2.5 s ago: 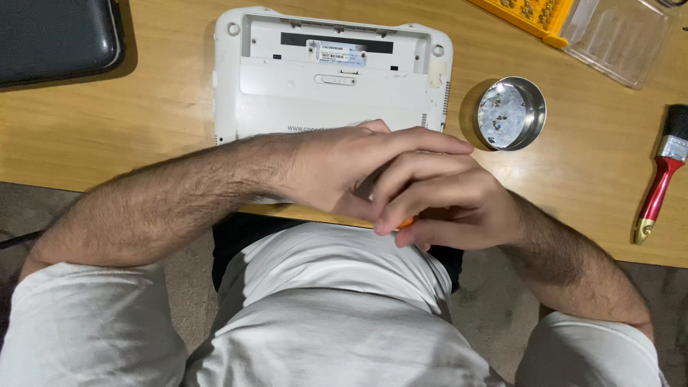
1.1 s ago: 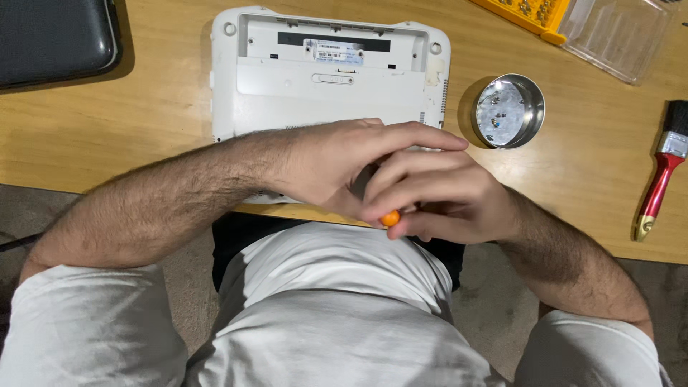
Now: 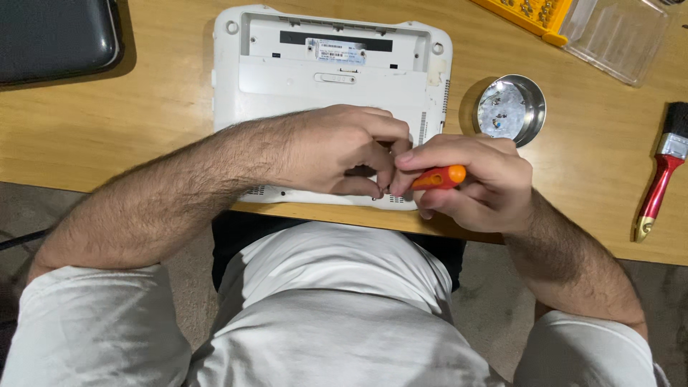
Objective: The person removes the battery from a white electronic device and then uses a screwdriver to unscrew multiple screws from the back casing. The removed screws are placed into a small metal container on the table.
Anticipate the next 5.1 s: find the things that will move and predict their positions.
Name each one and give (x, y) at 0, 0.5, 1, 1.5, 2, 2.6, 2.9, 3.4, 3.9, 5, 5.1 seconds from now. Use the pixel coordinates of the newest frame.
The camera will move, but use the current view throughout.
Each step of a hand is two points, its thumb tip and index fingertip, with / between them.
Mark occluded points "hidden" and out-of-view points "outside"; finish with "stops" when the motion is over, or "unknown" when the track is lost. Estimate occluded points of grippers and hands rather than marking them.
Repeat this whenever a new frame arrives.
red and orange screwdriver: (430, 180) (409, 273) (417, 248) (433, 200) (398, 215) (357, 220) (363, 236) (357, 248) (351, 239) (343, 240) (342, 240)
white netbook: (331, 104) (331, 104) (331, 104) (335, 114) (335, 131) (345, 128) stops
left hand: (385, 198)/(384, 193) (451, 143)/(451, 143) (484, 115)/(485, 114) (291, 187)/(352, 120) (317, 235)/(318, 148) (342, 228)/(336, 162) (344, 224)/(333, 160) (353, 228)/(329, 159) (346, 225)/(335, 160) (351, 235)/(333, 197) (352, 243)/(339, 176)
right hand: (420, 199)/(405, 160) (389, 292)/(378, 251) (402, 266)/(387, 238) (429, 207)/(412, 192) (390, 218)/(383, 196) (340, 225)/(338, 216) (345, 243)/(344, 230) (338, 258)/(332, 244) (348, 257)/(315, 228) (353, 269)/(317, 233) (342, 258)/(334, 240)

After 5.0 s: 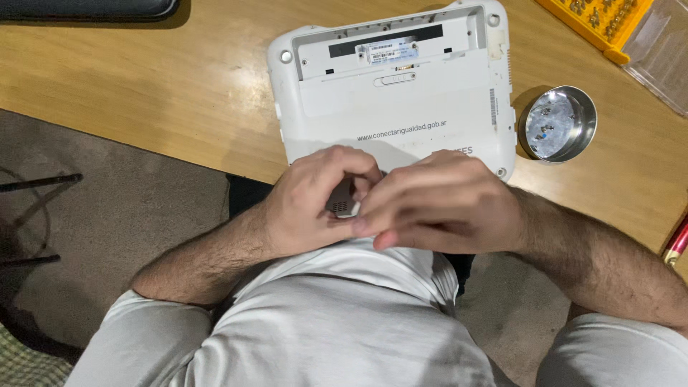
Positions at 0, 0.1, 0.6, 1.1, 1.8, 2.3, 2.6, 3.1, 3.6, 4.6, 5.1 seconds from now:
red and orange screwdriver: (382, 224) (382, 224) (382, 227) (382, 230) (378, 226) (371, 228) (383, 214) (370, 218) (381, 212) (424, 186) (394, 319)
left hand: (384, 221)/(371, 180) (382, 230)/(383, 159) (378, 235)/(394, 142) (393, 231)/(399, 145) (388, 227)/(392, 129) (386, 226)/(394, 110) (387, 220)/(395, 114) (372, 220)/(399, 126) (375, 215)/(393, 137) (369, 207)/(394, 125) (488, 170)/(486, 174)
right hand: (387, 255)/(357, 213) (379, 242)/(374, 222) (377, 241)/(353, 229) (373, 254)/(353, 238) (371, 241)/(352, 233) (371, 238)/(345, 230) (367, 234)/(354, 225) (368, 231)/(335, 208) (370, 243)/(339, 210) (405, 202)/(399, 177) (384, 375)/(370, 325)

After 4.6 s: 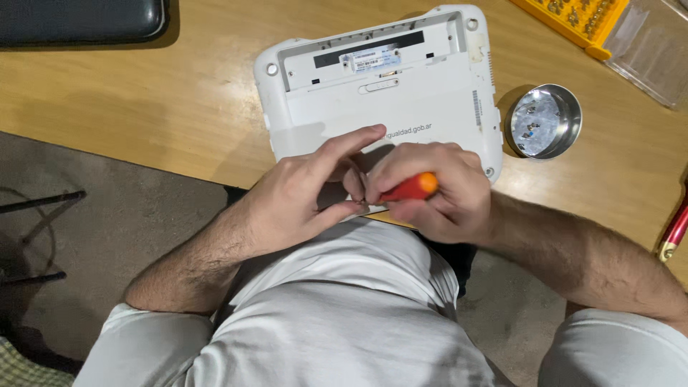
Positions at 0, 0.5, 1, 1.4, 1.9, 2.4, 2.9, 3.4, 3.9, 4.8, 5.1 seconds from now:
red and orange screwdriver: (406, 189) (382, 321) (389, 325) (414, 181) (350, 225) (328, 219) (310, 230) (298, 224) (284, 217) (282, 237) (284, 238)
left hand: (359, 212)/(377, 131) (474, 171)/(473, 174) (509, 103)/(533, 93) (318, 106)/(327, 99) (318, 234)/(305, 164) (322, 232)/(305, 167) (318, 228)/(307, 171) (318, 226)/(309, 171) (294, 229)/(292, 174) (300, 237)/(312, 171) (298, 235)/(307, 165)
right hand: (389, 206)/(383, 182) (373, 377)/(360, 328) (380, 346)/(364, 302) (418, 188)/(409, 171) (338, 247)/(323, 217) (318, 232)/(302, 211) (315, 237)/(270, 209) (300, 246)/(270, 227) (309, 254)/(271, 229) (281, 246)/(260, 240) (285, 248)/(263, 240)

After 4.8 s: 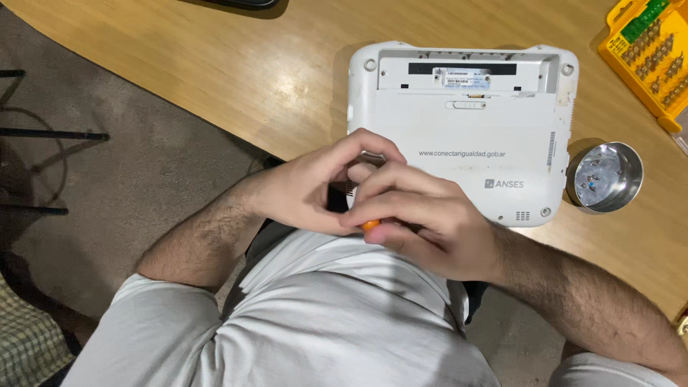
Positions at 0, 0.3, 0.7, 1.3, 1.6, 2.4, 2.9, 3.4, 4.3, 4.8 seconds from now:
red and orange screwdriver: (370, 225) (372, 226) (370, 223) (378, 225) (376, 229) (372, 221) (383, 210) (383, 211) (434, 311) (451, 320)
left hand: (374, 229)/(400, 169) (372, 227)/(394, 163) (368, 226)/(399, 164) (374, 232)/(395, 169) (372, 234)/(403, 168) (370, 228)/(401, 166) (376, 221)/(397, 159) (368, 233)/(376, 172) (416, 211)/(404, 199) (586, 206)/(592, 192)
right hand: (370, 232)/(345, 222) (372, 236)/(348, 223) (377, 224)/(346, 215) (375, 238)/(367, 225) (377, 244)/(366, 224) (377, 223)/(352, 218) (391, 227)/(360, 190) (368, 232)/(360, 191) (416, 313)/(418, 279) (445, 324)/(435, 297)

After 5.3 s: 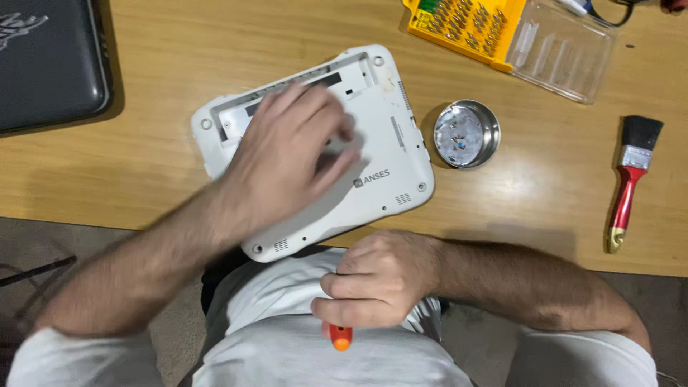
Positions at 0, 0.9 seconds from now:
red and orange screwdriver: (340, 327) (369, 211)
left hand: (359, 151)/(344, 136) (297, 231)/(245, 123)
right hand: (319, 333)/(315, 305) (355, 224)/(369, 220)

